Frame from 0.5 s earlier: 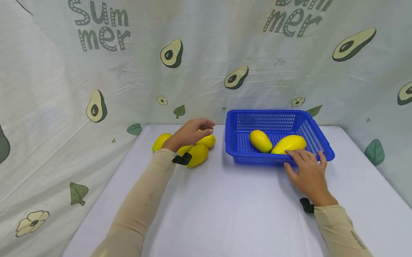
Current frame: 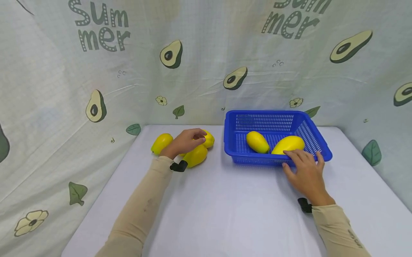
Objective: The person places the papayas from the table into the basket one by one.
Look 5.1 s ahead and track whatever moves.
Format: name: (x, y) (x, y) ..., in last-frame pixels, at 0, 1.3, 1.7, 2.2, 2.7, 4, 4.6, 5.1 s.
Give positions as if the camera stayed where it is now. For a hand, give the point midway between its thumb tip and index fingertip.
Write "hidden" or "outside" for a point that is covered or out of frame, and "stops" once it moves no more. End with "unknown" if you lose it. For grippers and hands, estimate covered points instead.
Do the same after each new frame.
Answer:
yellow papaya with green tip: (195, 156) (195, 156) (195, 156) (195, 156) (196, 156) (198, 153) (199, 151) (198, 147)
left hand: (206, 138) (199, 138) (201, 141) (202, 148) (203, 151) (203, 151) (203, 149) (202, 144)

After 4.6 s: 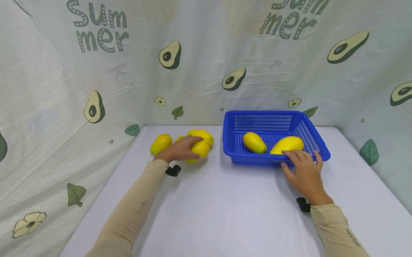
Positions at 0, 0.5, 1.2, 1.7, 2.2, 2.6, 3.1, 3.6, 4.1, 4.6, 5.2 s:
yellow papaya with green tip: (198, 151) (197, 148) (201, 141) (204, 136) (208, 130) (210, 129) (214, 126) (223, 122) (229, 119) (231, 120) (234, 121)
left hand: (202, 149) (201, 144) (205, 136) (208, 130) (212, 125) (215, 123) (218, 120) (228, 115) (236, 112) (238, 114) (240, 115)

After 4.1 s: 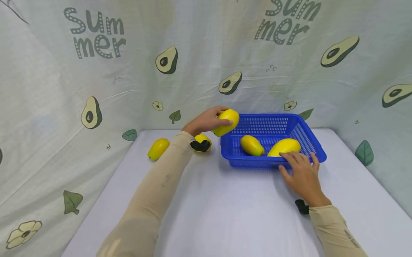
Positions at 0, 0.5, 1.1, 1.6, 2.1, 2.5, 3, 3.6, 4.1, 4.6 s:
yellow papaya with green tip: (226, 123) (228, 124) (231, 125) (235, 125) (239, 127) (241, 129) (260, 136) stops
left hand: (232, 115) (235, 117) (237, 118) (239, 118) (243, 124) (244, 126) (244, 123) (229, 124) (214, 128) (204, 131)

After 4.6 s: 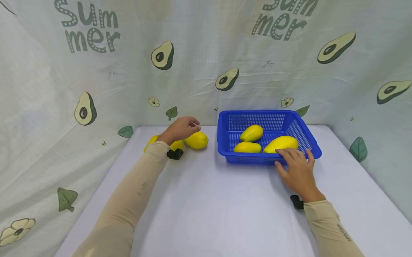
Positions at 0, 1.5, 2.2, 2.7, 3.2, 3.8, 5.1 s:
plump yellow papaya: (196, 140) (196, 140) (199, 140) (201, 141) (202, 141) (201, 140) (202, 134)
left hand: (200, 128) (199, 136) (205, 138) (209, 139) (212, 141) (209, 138) (208, 129)

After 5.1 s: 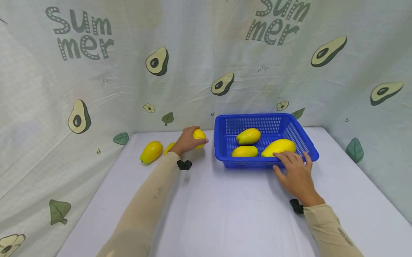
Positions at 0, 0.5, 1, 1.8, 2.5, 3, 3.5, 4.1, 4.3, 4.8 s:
plump yellow papaya: (198, 139) (199, 135) (199, 134) (200, 130) (204, 126) (207, 124) (215, 124) (223, 124) (224, 124) (227, 124)
left hand: (204, 133) (204, 130) (203, 129) (204, 124) (208, 119) (212, 118) (220, 118) (229, 118) (231, 118) (234, 118)

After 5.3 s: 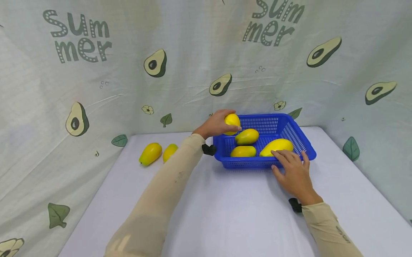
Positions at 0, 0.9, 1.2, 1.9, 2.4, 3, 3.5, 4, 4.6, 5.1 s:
plump yellow papaya: (231, 124) (257, 125) (257, 124) (261, 124) (259, 123) (269, 121) (259, 136) stops
left hand: (240, 119) (267, 123) (266, 122) (270, 124) (268, 124) (279, 123) (269, 121) (253, 123) (233, 128) (220, 134)

